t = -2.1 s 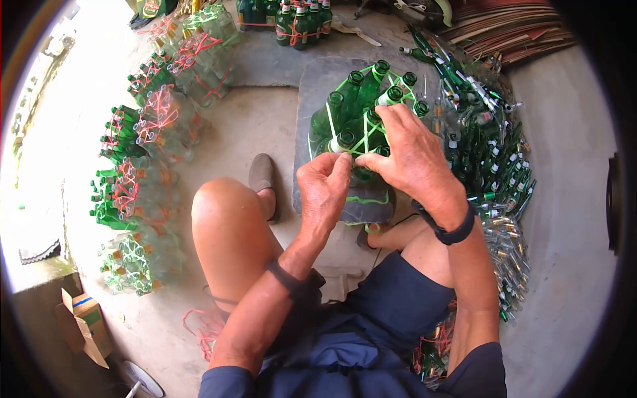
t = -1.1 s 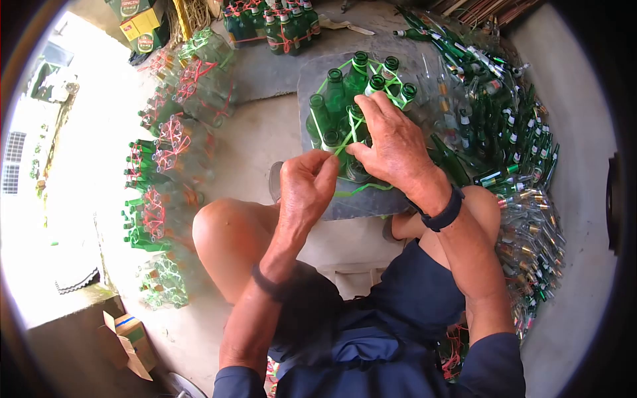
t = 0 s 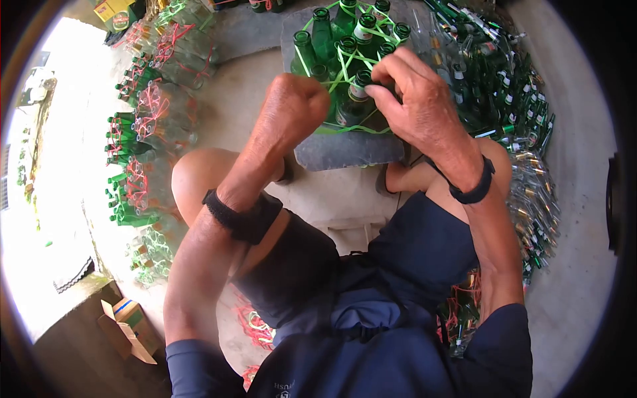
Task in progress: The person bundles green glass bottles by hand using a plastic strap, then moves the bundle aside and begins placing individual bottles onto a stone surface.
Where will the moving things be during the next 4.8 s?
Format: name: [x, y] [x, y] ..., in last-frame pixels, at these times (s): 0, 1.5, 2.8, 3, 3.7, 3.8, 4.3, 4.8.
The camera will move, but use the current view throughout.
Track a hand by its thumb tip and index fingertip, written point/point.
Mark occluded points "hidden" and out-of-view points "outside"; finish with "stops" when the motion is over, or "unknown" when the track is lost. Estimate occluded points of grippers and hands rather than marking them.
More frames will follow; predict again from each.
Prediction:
bundle of green glass bottles: [348, 68] [347, 60] [356, 44] [357, 44] [353, 45] [351, 44] [350, 50] [346, 56]
green plastic strap: [338, 82] [342, 129] [338, 74] [337, 75] [333, 81] [332, 79] [336, 79] [342, 92]
left hand: [322, 99]/[318, 102] [321, 96]/[321, 99] [316, 64]/[315, 66] [318, 57]/[315, 56] [308, 63]/[304, 64] [307, 63]/[300, 63] [302, 63]/[309, 78] [349, 95]/[353, 99]
right hand: [374, 92]/[379, 64] [378, 239]/[372, 226] [347, 84]/[352, 68] [346, 84]/[351, 71] [353, 89]/[357, 73] [355, 92]/[360, 74] [358, 91]/[368, 78] [398, 76]/[394, 57]

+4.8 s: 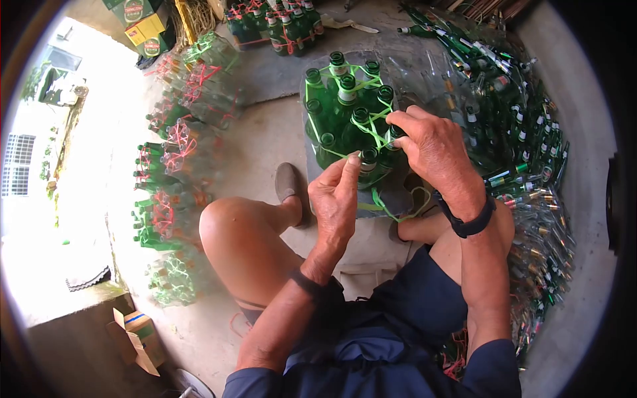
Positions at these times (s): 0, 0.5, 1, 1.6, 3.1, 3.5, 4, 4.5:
bundle of green glass bottles: [352, 119] [349, 121] [342, 119] stops
green plastic strap: [348, 155] [353, 159] [349, 156] [349, 153] [359, 143] stops
left hand: [354, 159]/[360, 161] [353, 166]/[357, 162] [343, 159]/[344, 165] [346, 157]/[346, 168] [350, 158]/[359, 165] [351, 154]/[363, 162] [353, 155]/[363, 165] [349, 157]/[361, 167]
right hand: [399, 139]/[395, 121] [404, 126]/[388, 115] [362, 144]/[349, 147] [364, 152]/[363, 154] [371, 108]/[376, 100] [362, 99]/[365, 94] [353, 101]/[362, 105] [361, 103]/[362, 109]

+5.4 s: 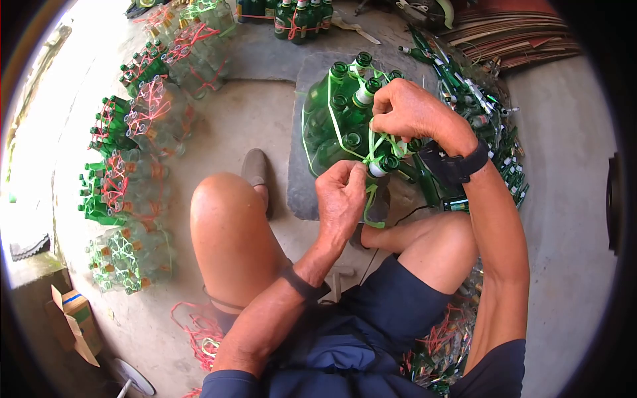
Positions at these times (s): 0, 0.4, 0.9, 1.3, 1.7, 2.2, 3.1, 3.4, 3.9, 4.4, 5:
green plastic strap: [371, 151] [371, 152] [371, 151] [370, 153] [370, 154] [366, 153] [350, 155] [338, 188] [324, 215] [328, 208] [328, 211]
left hand: [361, 162]/[369, 173] [365, 167]/[370, 173] [361, 169]/[366, 173] [361, 169]/[366, 175] [359, 167]/[365, 172] [354, 166]/[357, 168] [335, 163]/[335, 171] [334, 162]/[334, 172] [332, 163]/[335, 175] [336, 166]/[337, 175] [338, 168]/[340, 175]
right hand: [382, 125]/[387, 123] [385, 129]/[385, 122] [389, 121]/[380, 108] [377, 121]/[382, 118] [372, 126]/[376, 117] [381, 131]/[385, 113] [373, 164]/[382, 154] [336, 226]/[357, 211] [340, 223]/[328, 231] [355, 218]/[335, 204] [293, 218]/[294, 202]

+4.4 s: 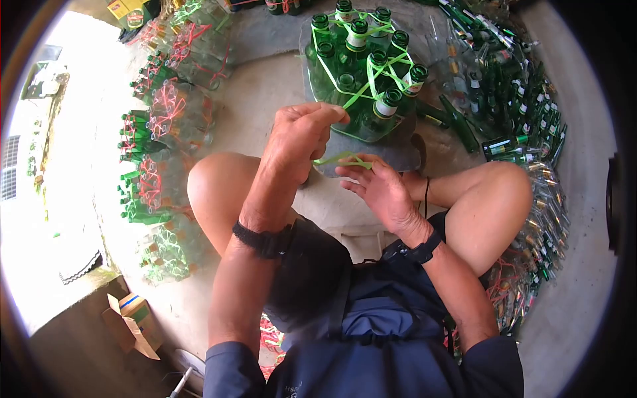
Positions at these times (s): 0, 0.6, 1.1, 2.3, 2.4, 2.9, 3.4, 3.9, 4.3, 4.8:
green plastic strap: [342, 157] [341, 160] [326, 169] [352, 145] [352, 143] [348, 130] [363, 125] [358, 94] [353, 101] [354, 101]
left hand: [338, 113]/[341, 121] [340, 114]/[346, 120] [338, 117]/[343, 123] [336, 115]/[338, 123] [335, 114]/[337, 122] [329, 109]/[328, 116] [336, 89]/[333, 92] [347, 61]/[341, 64] [339, 65]/[332, 65] [331, 73]/[323, 73]
right hand: [373, 164]/[352, 154] [308, 173]/[308, 158] [332, 187]/[331, 200] [351, 212]/[352, 201] [356, 195]/[359, 184] [375, 97]/[386, 94] [378, 94]/[386, 95] [372, 98]/[377, 98] [376, 108]/[382, 99] [379, 109]/[387, 97]

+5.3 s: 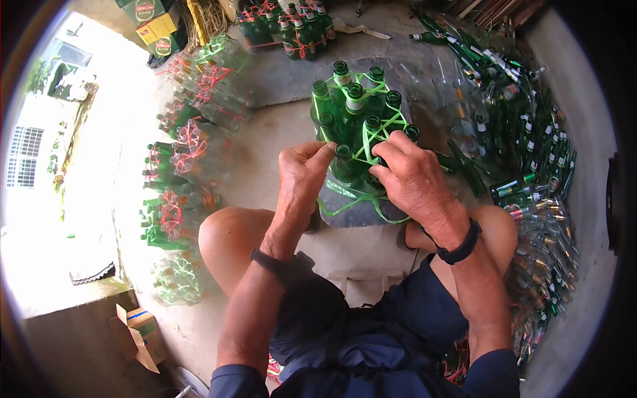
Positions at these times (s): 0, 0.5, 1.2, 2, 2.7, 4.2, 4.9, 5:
bundle of green glass bottles: [360, 125] [357, 128] [352, 127] stops
green plastic strap: [354, 163] [370, 153] [363, 158] [365, 153] [370, 152] [375, 142] stops
left hand: [337, 146]/[336, 150] [376, 158]/[381, 162] [361, 160]/[365, 167] [362, 160]/[367, 178] [365, 159]/[372, 175] [370, 156]/[376, 168] stops
right hand: [377, 169]/[381, 157] [420, 133]/[410, 119] [380, 148]/[371, 147] [383, 146]/[385, 140] [392, 132]/[382, 135] [382, 99]/[380, 95] [370, 95]/[366, 96] [375, 97]/[372, 101]

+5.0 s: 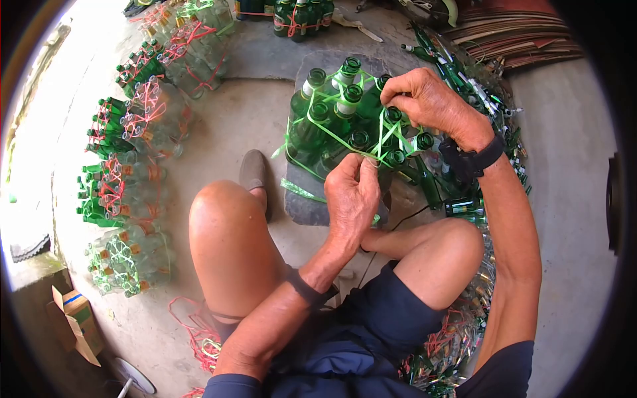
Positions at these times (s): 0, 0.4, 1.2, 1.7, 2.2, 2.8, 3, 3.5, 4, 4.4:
bundle of green glass bottles: [351, 121] [353, 121] [356, 124] [362, 128] [378, 128] [369, 126] [367, 127] [363, 126] [359, 127] [356, 128]
green plastic strap: [380, 147] [378, 148] [366, 150] [359, 150] [379, 143] [355, 143] [353, 143] [355, 143] [358, 151] [357, 152]
left hand: [370, 158]/[372, 172] [367, 159]/[369, 177] [355, 160]/[358, 168] [349, 163]/[348, 167] [364, 135]/[357, 139] [349, 118]/[343, 114] [343, 114]/[336, 111] [340, 130]/[332, 133] [356, 150]/[353, 152] [355, 158]/[355, 150]
right hand: [393, 101]/[387, 103] [394, 104]/[382, 109] [381, 153]/[388, 116] [384, 147]/[389, 114] [383, 145]/[392, 119] [387, 144]/[396, 127] [388, 142]/[396, 124] [384, 145]/[391, 117] [400, 147]/[395, 120] [401, 150]/[397, 124]

